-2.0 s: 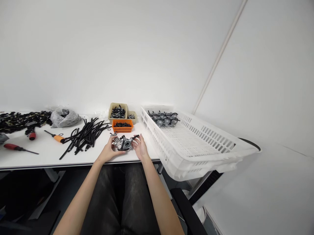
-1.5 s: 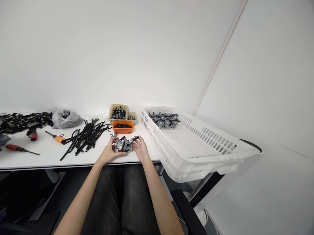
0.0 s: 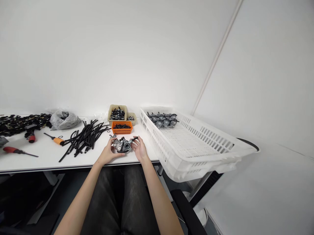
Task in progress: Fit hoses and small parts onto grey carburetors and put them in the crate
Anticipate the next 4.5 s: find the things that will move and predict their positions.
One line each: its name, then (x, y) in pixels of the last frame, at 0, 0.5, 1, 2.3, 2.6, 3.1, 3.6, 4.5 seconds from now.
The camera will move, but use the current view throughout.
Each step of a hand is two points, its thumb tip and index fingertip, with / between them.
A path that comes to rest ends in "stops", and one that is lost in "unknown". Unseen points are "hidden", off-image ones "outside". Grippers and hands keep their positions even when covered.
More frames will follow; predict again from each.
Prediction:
right hand: (138, 136)/(134, 137) (138, 137)/(134, 136) (138, 137)/(134, 136) (138, 137)/(134, 136) (137, 138)/(135, 136) (133, 141)/(135, 137) stops

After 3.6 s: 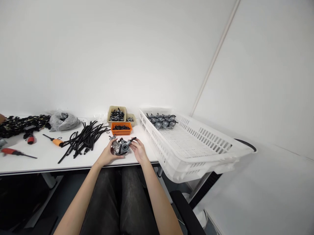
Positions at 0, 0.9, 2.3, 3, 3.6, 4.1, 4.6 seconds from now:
right hand: (131, 142)/(133, 139) (131, 142)/(132, 139) (136, 139)/(132, 139) stops

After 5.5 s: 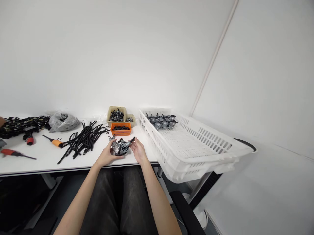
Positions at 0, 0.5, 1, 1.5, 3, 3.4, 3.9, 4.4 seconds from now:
left hand: (123, 156)/(118, 139) (123, 156)/(118, 140) (123, 158)/(118, 140) (123, 160)/(119, 141) (120, 155)/(117, 140) (117, 149)/(116, 140) (114, 145)/(116, 145) (114, 144)/(114, 148)

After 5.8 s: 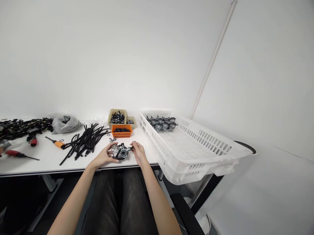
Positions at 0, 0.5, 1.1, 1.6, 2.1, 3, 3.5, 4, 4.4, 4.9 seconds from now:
left hand: (118, 161)/(118, 143) (118, 161)/(118, 143) (119, 161)/(118, 143) (119, 158)/(117, 142) (117, 155)/(116, 141) (117, 157)/(116, 142) (116, 155)/(116, 142) (116, 152)/(117, 144) (116, 154)/(117, 143) (116, 157)/(116, 142)

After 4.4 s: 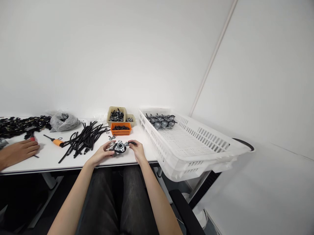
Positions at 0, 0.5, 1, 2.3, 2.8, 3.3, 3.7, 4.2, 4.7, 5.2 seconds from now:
right hand: (128, 144)/(128, 142) (128, 143)/(128, 141) (130, 142)/(129, 137) (130, 141)/(129, 141) (129, 142)/(128, 141) (129, 143)/(128, 141) (135, 138)/(131, 137) stops

